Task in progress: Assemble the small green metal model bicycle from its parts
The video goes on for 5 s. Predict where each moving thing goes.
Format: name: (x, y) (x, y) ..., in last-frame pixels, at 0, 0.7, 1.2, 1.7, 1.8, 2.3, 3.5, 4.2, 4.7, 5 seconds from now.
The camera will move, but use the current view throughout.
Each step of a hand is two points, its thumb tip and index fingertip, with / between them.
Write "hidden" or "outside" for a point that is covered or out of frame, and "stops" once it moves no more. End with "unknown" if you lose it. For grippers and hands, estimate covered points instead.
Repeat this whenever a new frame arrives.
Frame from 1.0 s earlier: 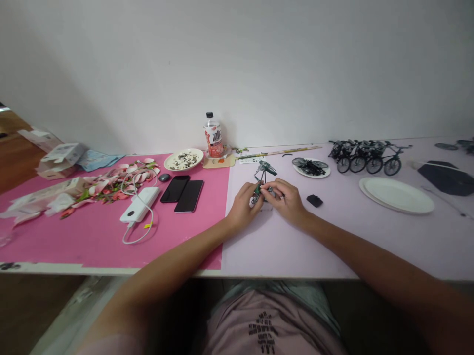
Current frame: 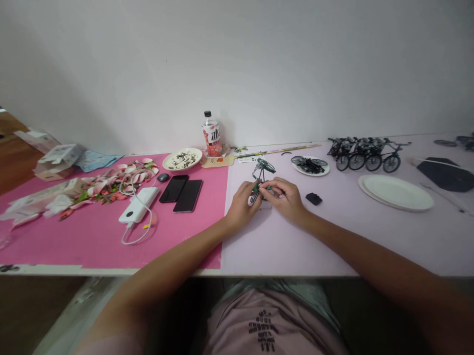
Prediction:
right hand: (262, 189)/(261, 190) (261, 189)/(263, 189) (271, 183)/(269, 183) (270, 184)/(271, 186) (267, 185)/(270, 185) (263, 188)/(264, 186) (263, 187)/(265, 189) (265, 184)/(272, 196) stops

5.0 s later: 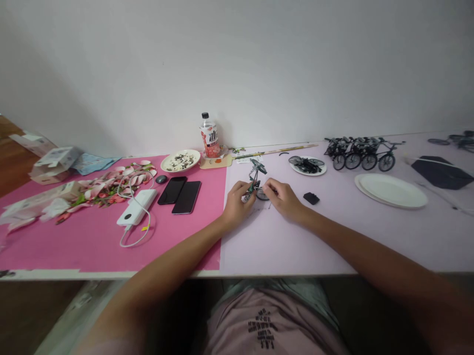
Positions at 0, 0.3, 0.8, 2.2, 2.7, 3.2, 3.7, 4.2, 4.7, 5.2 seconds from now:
green model bicycle frame: (255, 180) (252, 180) (251, 180) (240, 173) stops
small black screwdriver: (273, 190) (273, 189) (269, 189) hidden hidden hidden hidden hidden (287, 184) (287, 184)
left hand: (255, 192)/(258, 182) (253, 191)/(256, 180) (253, 191)/(256, 180) (245, 180)/(240, 177) stops
right hand: (262, 186)/(267, 195) (261, 187)/(266, 196) (261, 188)/(263, 190) (280, 183)/(280, 186) (275, 190)/(275, 193) (270, 199)/(269, 204) (273, 197)/(269, 197) (271, 191)/(267, 196) (262, 194)/(257, 196) (268, 181)/(265, 186)

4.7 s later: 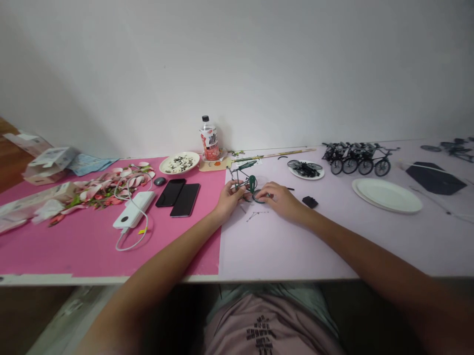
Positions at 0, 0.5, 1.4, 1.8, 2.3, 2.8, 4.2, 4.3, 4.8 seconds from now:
right hand: (261, 198)/(256, 200) (267, 185)/(265, 189) (278, 171)/(280, 168) (295, 159)/(301, 159) (258, 195)/(262, 190) (255, 198)/(260, 196) stops

